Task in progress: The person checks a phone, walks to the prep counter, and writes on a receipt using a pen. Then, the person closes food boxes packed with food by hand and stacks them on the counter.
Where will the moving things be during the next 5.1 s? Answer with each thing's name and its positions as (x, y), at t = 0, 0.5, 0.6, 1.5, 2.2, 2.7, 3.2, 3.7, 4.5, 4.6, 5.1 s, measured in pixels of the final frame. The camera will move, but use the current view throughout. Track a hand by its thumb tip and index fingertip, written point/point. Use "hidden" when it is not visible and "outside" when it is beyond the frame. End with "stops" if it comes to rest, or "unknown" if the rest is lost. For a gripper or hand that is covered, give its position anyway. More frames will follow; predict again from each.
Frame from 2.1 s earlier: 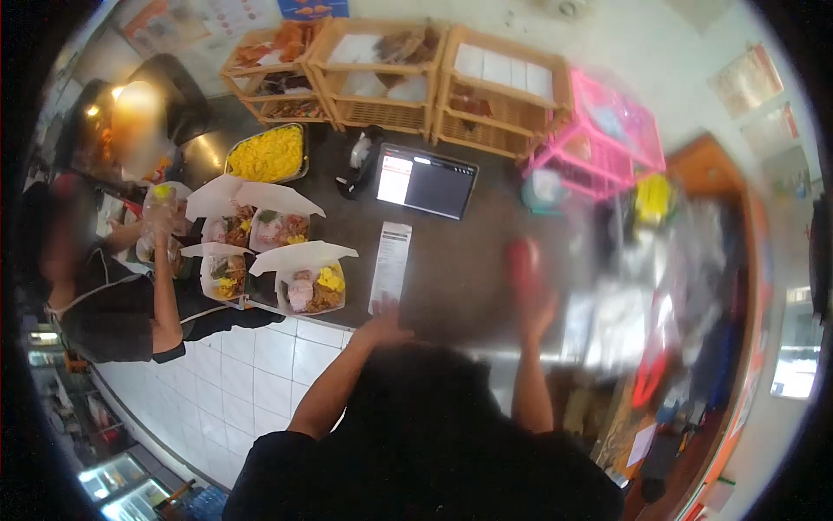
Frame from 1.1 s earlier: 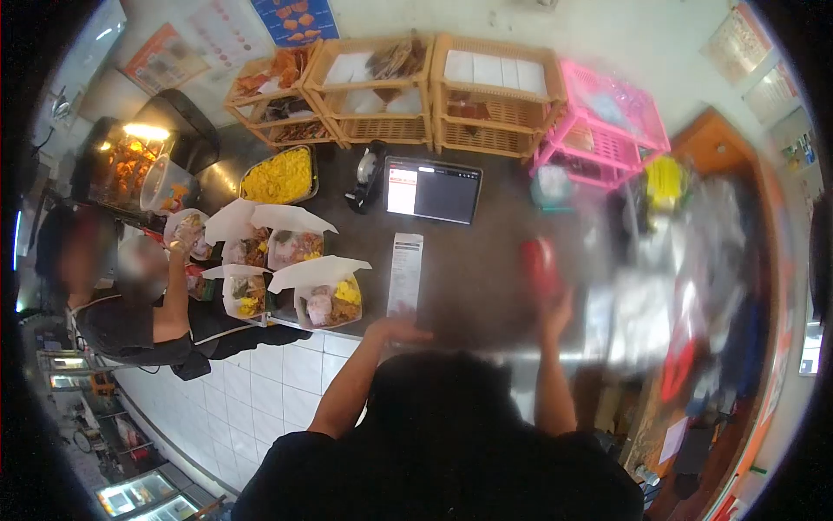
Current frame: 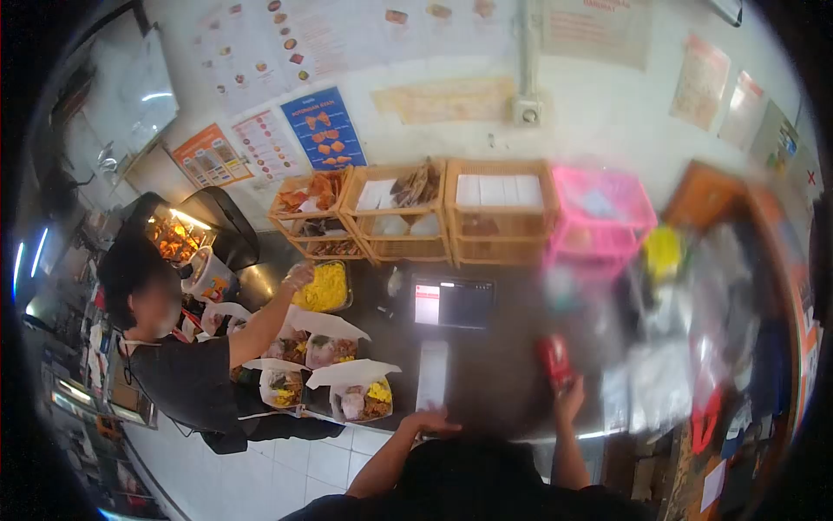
red paper meal box with food: (361, 397) (361, 397) (361, 397) (361, 397) (361, 397) (396, 400) stops
black pen: hidden hidden hidden hidden hidden hidden hidden hidden (507, 380) (507, 371) (497, 361)
white paper receipt: (432, 376) (432, 376) (432, 376) (432, 376) (432, 376) (432, 376) (432, 376) (439, 373) (479, 374) (479, 375) (481, 380)
left hand: (451, 431)/(447, 418) (462, 429)/(444, 409) (459, 431)/(440, 410) (450, 425)/(438, 404) (357, 417)/(350, 407) (362, 410)/(360, 404) (373, 395)/(372, 391) (461, 419)/(451, 397) (468, 389)/(466, 368) (468, 389)/(465, 370) (376, 388)/(373, 375)
right hand: (560, 381)/(570, 380) (562, 384)/(568, 380) (562, 380)/(570, 378) (551, 398)/(560, 392) (504, 389)/(510, 387) (524, 390)/(526, 378) (504, 420)/(514, 417) (493, 420)/(497, 416) (485, 376)/(487, 375) (483, 375)/(486, 378) (520, 414)/(521, 417)

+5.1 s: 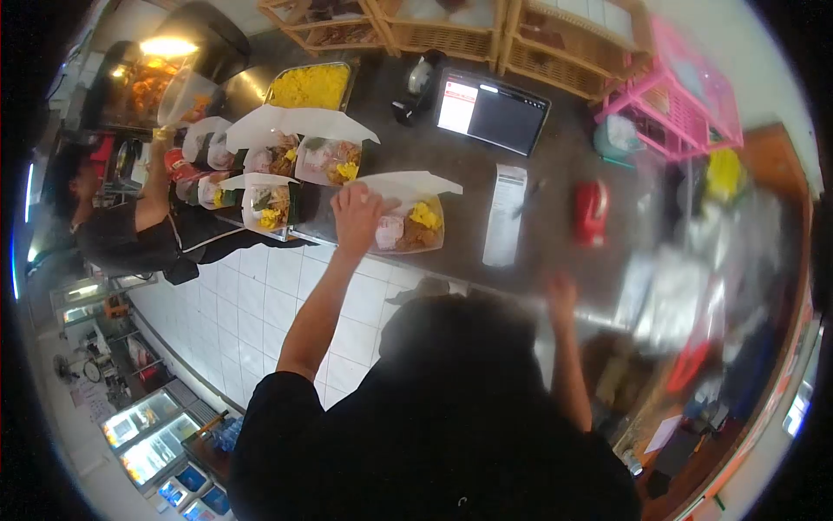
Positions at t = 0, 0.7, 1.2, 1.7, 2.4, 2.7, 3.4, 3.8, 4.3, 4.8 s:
red paper meal box with food: (405, 223) (415, 224) (426, 227) (420, 219) (412, 215) (416, 222) (418, 225) (426, 238) stops
left hand: (380, 208)/(378, 190) (367, 252)/(363, 233) (436, 305)/(438, 291) (478, 344)/(483, 335) (368, 227)/(356, 215) (386, 261)/(392, 255) (404, 227)/(364, 197) (395, 237)/(390, 224) (394, 232)/(388, 221) (411, 262)/(408, 211)
right hand: (546, 275)/(545, 277) (546, 365)/(545, 365) (503, 396)/(501, 396) (507, 401)/(505, 399) (393, 251)/(404, 246) (412, 251)/(416, 247) (448, 256)/(463, 252) (455, 248)/(464, 249) (458, 247)/(464, 248) (433, 256)/(439, 222)

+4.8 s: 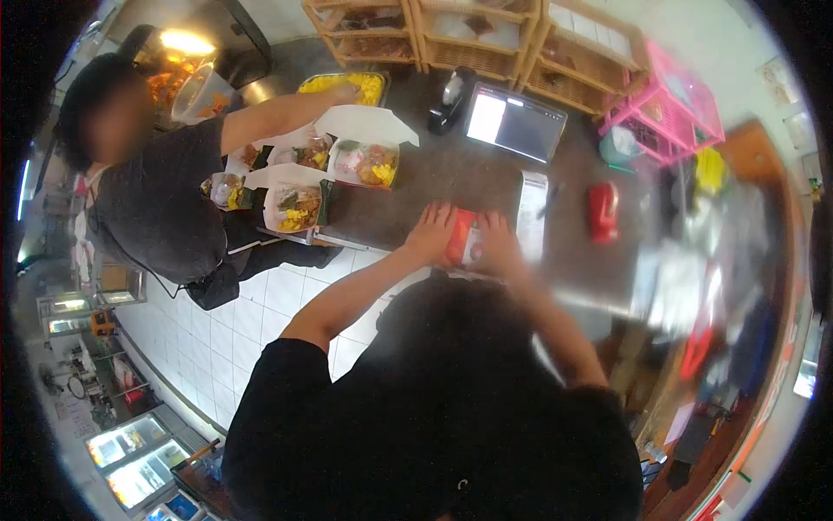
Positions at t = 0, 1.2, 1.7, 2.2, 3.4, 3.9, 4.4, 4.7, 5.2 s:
red paper meal box with food: (463, 237) (469, 208) (472, 211) (474, 211) (597, 274) (614, 266) stops
red paper meal box with food: (363, 163) (363, 163) (363, 163) (363, 163) (363, 163) (432, 194) (474, 210) (478, 215) (478, 216)
left hand: (453, 257)/(452, 207) (482, 238)/(457, 191) (483, 241)/(463, 200) (486, 238)/(463, 203) (421, 197)/(408, 185) (447, 192)/(440, 169) (440, 183)/(448, 174) (406, 225)/(391, 212) (443, 227)/(434, 226)
right hand: (476, 250)/(482, 216) (488, 230)/(492, 230) (609, 228)/(614, 222) (605, 246)/(600, 251) (598, 284)/(597, 279) (637, 287)/(649, 291) (510, 181)/(512, 173) (500, 183)/(502, 174) (515, 204)/(514, 203)

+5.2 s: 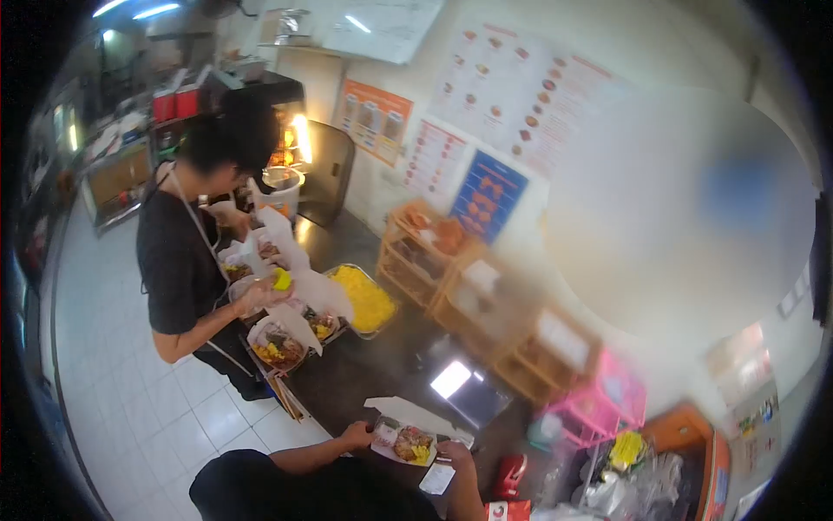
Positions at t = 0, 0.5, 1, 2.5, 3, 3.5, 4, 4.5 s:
left hand: (378, 436)/(370, 431) (383, 420)/(376, 416) (387, 407)/(386, 404) (399, 399)/(402, 393) (376, 440)/(378, 431) (380, 444)/(385, 426) (373, 465)/(385, 442) (382, 415)/(383, 417)
right hand: (439, 446)/(439, 445) (436, 451)/(434, 448) (442, 434)/(438, 436) (440, 474)/(436, 474) (401, 462)/(405, 459) (394, 444)/(406, 426) (418, 477)/(421, 477) (400, 472)/(397, 470)

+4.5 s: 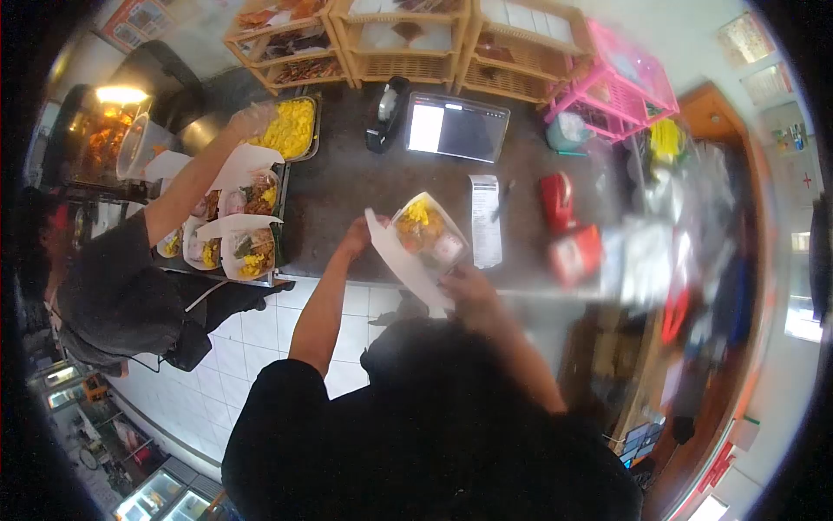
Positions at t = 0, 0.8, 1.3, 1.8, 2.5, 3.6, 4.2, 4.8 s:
red paper meal box with food: (427, 236) (425, 248) (422, 250) (422, 250) (425, 246) (423, 252) (425, 250) (428, 244)
left hand: (383, 224)/(388, 223) (386, 244)/(384, 244) (293, 230)/(277, 227) (372, 284)/(361, 244) (390, 295)/(382, 284) (380, 253)/(383, 253) (390, 246)/(386, 250) (416, 237)/(385, 212)
right hand: (444, 277)/(441, 272) (452, 276)/(455, 280) (499, 311)/(497, 315) (465, 288)/(466, 289) (495, 331)/(493, 324) (455, 270)/(460, 274) (454, 271)/(458, 272) (453, 260)/(465, 254)

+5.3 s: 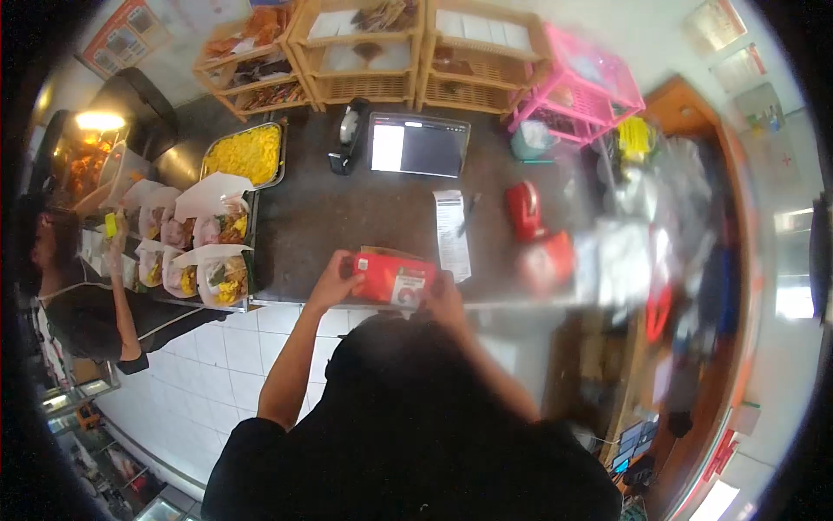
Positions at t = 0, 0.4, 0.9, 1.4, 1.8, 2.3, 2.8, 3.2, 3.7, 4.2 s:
red paper meal box with food: (394, 279) (395, 271) (396, 273) (396, 275) (375, 244) (374, 245) (380, 250) (380, 251) (381, 249) (422, 273)
red tape dispenser: (525, 211) (525, 211) (525, 211) (525, 211) (525, 211) (525, 211) (510, 194) (509, 197) stops
left hand: (365, 274)/(357, 256) (364, 267)/(353, 270) (387, 293)/(383, 250) (382, 295)/(389, 253) (395, 270)/(370, 240) (396, 272)/(370, 237) (399, 273)/(375, 236) (398, 271)/(375, 236) (397, 269)/(374, 235) (432, 281)/(415, 236)
right hand: (424, 288)/(434, 276) (426, 266)/(434, 271) (411, 281)/(410, 253) (399, 276)/(408, 245) (389, 263)/(398, 246) (541, 231)/(551, 211) (507, 201)/(512, 197) (522, 223)/(521, 214) (397, 251)/(401, 249) (443, 267)/(438, 267)

